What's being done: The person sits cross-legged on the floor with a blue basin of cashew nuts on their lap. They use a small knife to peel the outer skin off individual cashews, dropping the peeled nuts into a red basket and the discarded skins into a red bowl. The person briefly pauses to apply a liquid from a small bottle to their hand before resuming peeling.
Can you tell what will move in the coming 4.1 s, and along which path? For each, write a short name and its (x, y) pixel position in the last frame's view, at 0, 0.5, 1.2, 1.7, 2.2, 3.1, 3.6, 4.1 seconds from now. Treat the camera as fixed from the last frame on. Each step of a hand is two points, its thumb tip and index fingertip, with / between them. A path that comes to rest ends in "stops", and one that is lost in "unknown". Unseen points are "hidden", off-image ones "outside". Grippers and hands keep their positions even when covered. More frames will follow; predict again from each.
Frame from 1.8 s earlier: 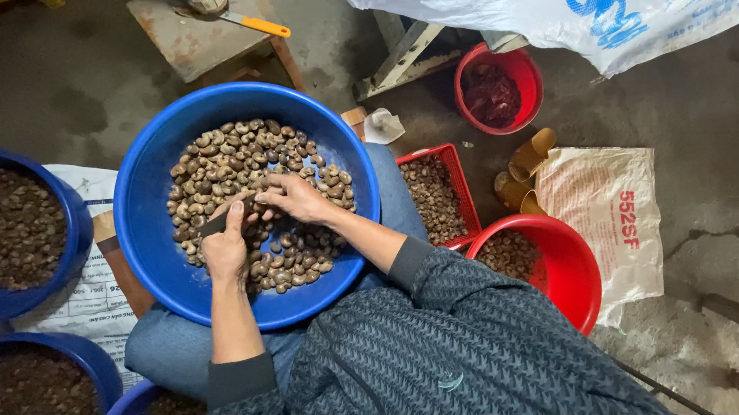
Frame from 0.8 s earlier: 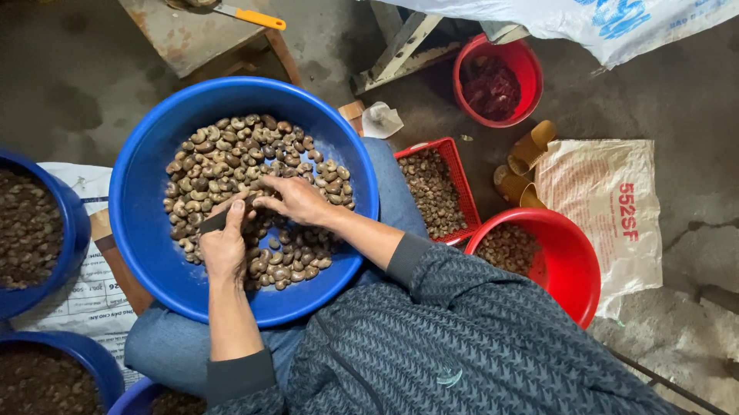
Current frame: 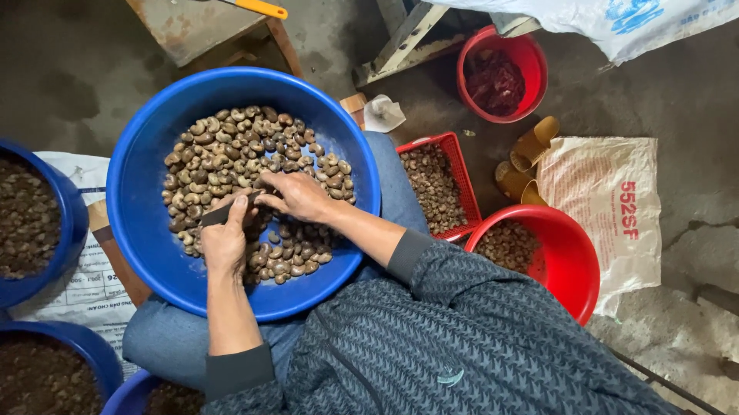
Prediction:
small dark-handled peeling knife: (227, 211) (226, 213) (223, 216) (227, 216) (230, 214) (220, 222) stops
cashew nut: (259, 189) (258, 191) (255, 197) (258, 197) (258, 198) (249, 201) (249, 196) (252, 193)

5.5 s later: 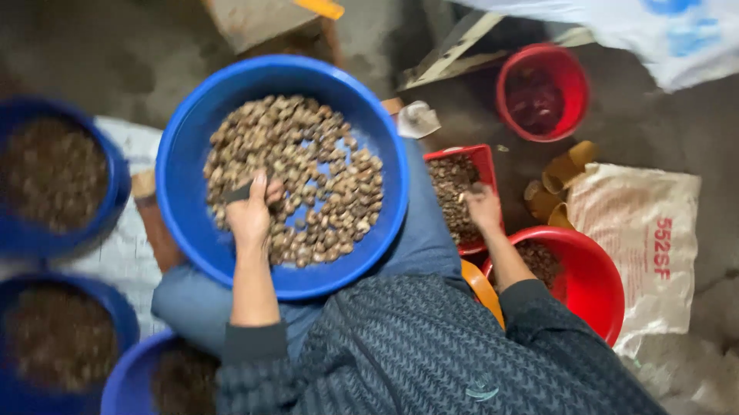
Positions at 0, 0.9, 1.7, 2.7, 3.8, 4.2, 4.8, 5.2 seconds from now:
small dark-handled peeling knife: (245, 193) (229, 194) (253, 189) (256, 190) (258, 191) (260, 191) stops
left hand: (259, 174)/(263, 173) (237, 175)/(239, 165) (266, 176)/(269, 168) (277, 178)/(280, 173) (276, 177)/(280, 174) (280, 179)/(283, 175) (286, 181)/(287, 177) (287, 181)/(287, 177)
right hand: (464, 195)/(473, 189) (278, 150)/(265, 143) (294, 172)/(292, 161) (294, 184)/(290, 166) (294, 188)/(296, 171) (294, 190)/(297, 172) (293, 190)/(297, 175) (299, 188)/(304, 177)

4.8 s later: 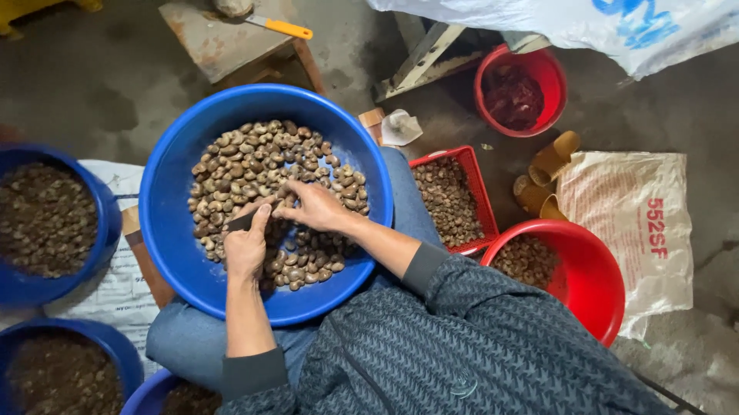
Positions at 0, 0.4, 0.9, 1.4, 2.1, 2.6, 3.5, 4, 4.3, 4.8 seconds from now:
small dark-handled peeling knife: (248, 219) (250, 218) (247, 220) (247, 221) (203, 234) (209, 233) (238, 224) (237, 226) (239, 227) (232, 226)
left hand: (271, 207)/(272, 202) (271, 206)/(272, 203) (264, 204)/(267, 197) (270, 203)/(270, 195) (216, 217)/(218, 207) (221, 217)/(219, 207) (257, 207)/(260, 200) (255, 210)/(260, 204) (253, 211)/(259, 203) (249, 209)/(254, 200)
right hand: (280, 214)/(282, 199) (285, 211)/(289, 200) (287, 202)/(280, 194) (285, 195)/(277, 191) (441, 187)/(444, 183) (283, 207)/(268, 194) (281, 202)/(274, 190) (280, 205)/(277, 193) (281, 206)/(276, 191) (276, 203)/(270, 189)

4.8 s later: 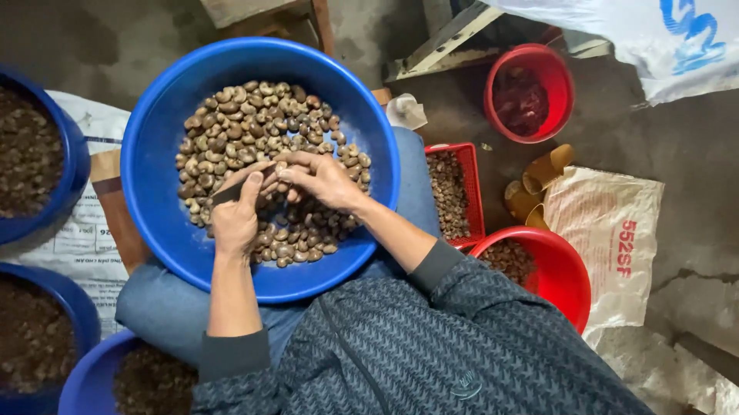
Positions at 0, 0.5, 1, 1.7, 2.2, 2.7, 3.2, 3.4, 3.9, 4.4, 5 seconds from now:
small dark-handled peeling knife: (237, 190) (241, 191) (245, 190) (251, 191) (248, 191) (248, 192) (247, 193) (247, 193) (215, 194) (178, 203) (172, 203)
left hand: (258, 174)/(264, 166) (261, 176)/(266, 168) (267, 175)/(270, 169) (275, 178)/(277, 172) (277, 179)/(279, 171) (275, 178)/(277, 170) (273, 176)/(277, 167) (275, 176)/(278, 169) (232, 174)/(235, 169) (190, 182)/(194, 170) (180, 180)/(181, 167)
right hand: (286, 172)/(279, 156) (285, 177)/(282, 157) (284, 184)/(282, 164) (287, 186)/(288, 170) (292, 174)/(285, 164) (291, 173)/(286, 159) (292, 171)/(286, 155) (294, 171)/(288, 155) (435, 150)/(442, 140) (448, 169)/(455, 164) (273, 188)/(249, 179)

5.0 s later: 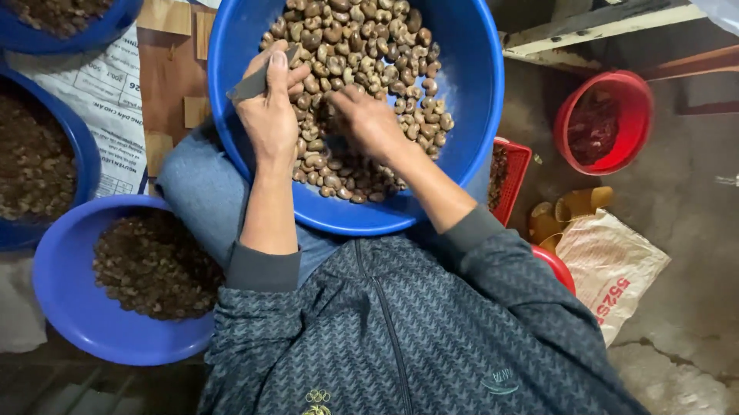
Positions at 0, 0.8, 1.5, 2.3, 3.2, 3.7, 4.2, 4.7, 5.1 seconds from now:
small dark-handled peeling knife: (259, 81) (322, 98) (326, 101) (321, 100) (321, 99) (326, 102) (328, 103) (306, 100) (266, 86)
cashew nut: hidden (364, 89) (365, 92) (365, 92) (367, 97) (363, 102) (364, 94) (393, 90) hidden
left hand: (280, 59)/(282, 44) (347, 82)/(349, 77) (353, 91)/(360, 85) (347, 88)/(354, 82) (351, 88)/(355, 84) (356, 94)/(357, 88) (362, 97)/(363, 87) (332, 85)/(339, 79) (285, 66)/(291, 56)
right hand: (349, 111)/(330, 91) (372, 95)/(369, 84) (370, 101)/(366, 83) (369, 104)/(368, 82) (362, 111)/(369, 78) (362, 112)/(367, 87) (376, 102)/(364, 85) (401, 93)/(389, 84) (495, 147)/(498, 150)

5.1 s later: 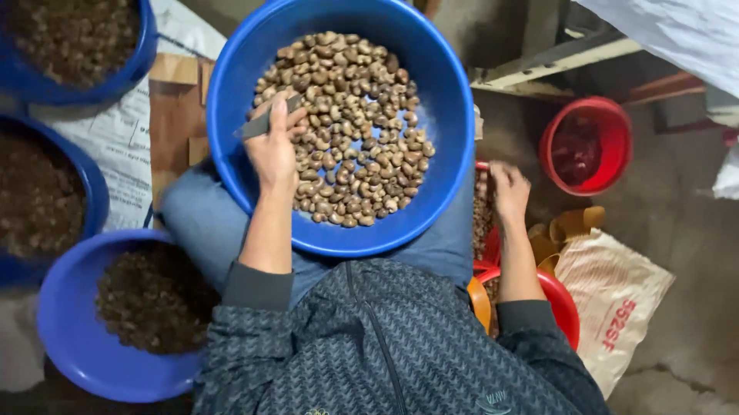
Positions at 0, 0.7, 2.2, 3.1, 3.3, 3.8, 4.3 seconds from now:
small dark-handled peeling knife: (262, 122) (263, 127) (318, 132) (310, 131) stops
left hand: (278, 104)/(283, 95) (282, 109)/(285, 98) (340, 124)/(343, 121) (333, 121)/(337, 116) stops
right hand: (479, 164)/(484, 167) (428, 107)/(418, 85) (348, 135)/(345, 113) (349, 130)/(350, 121) (348, 130)/(350, 121) (347, 132)/(350, 119) (343, 132)/(346, 118)

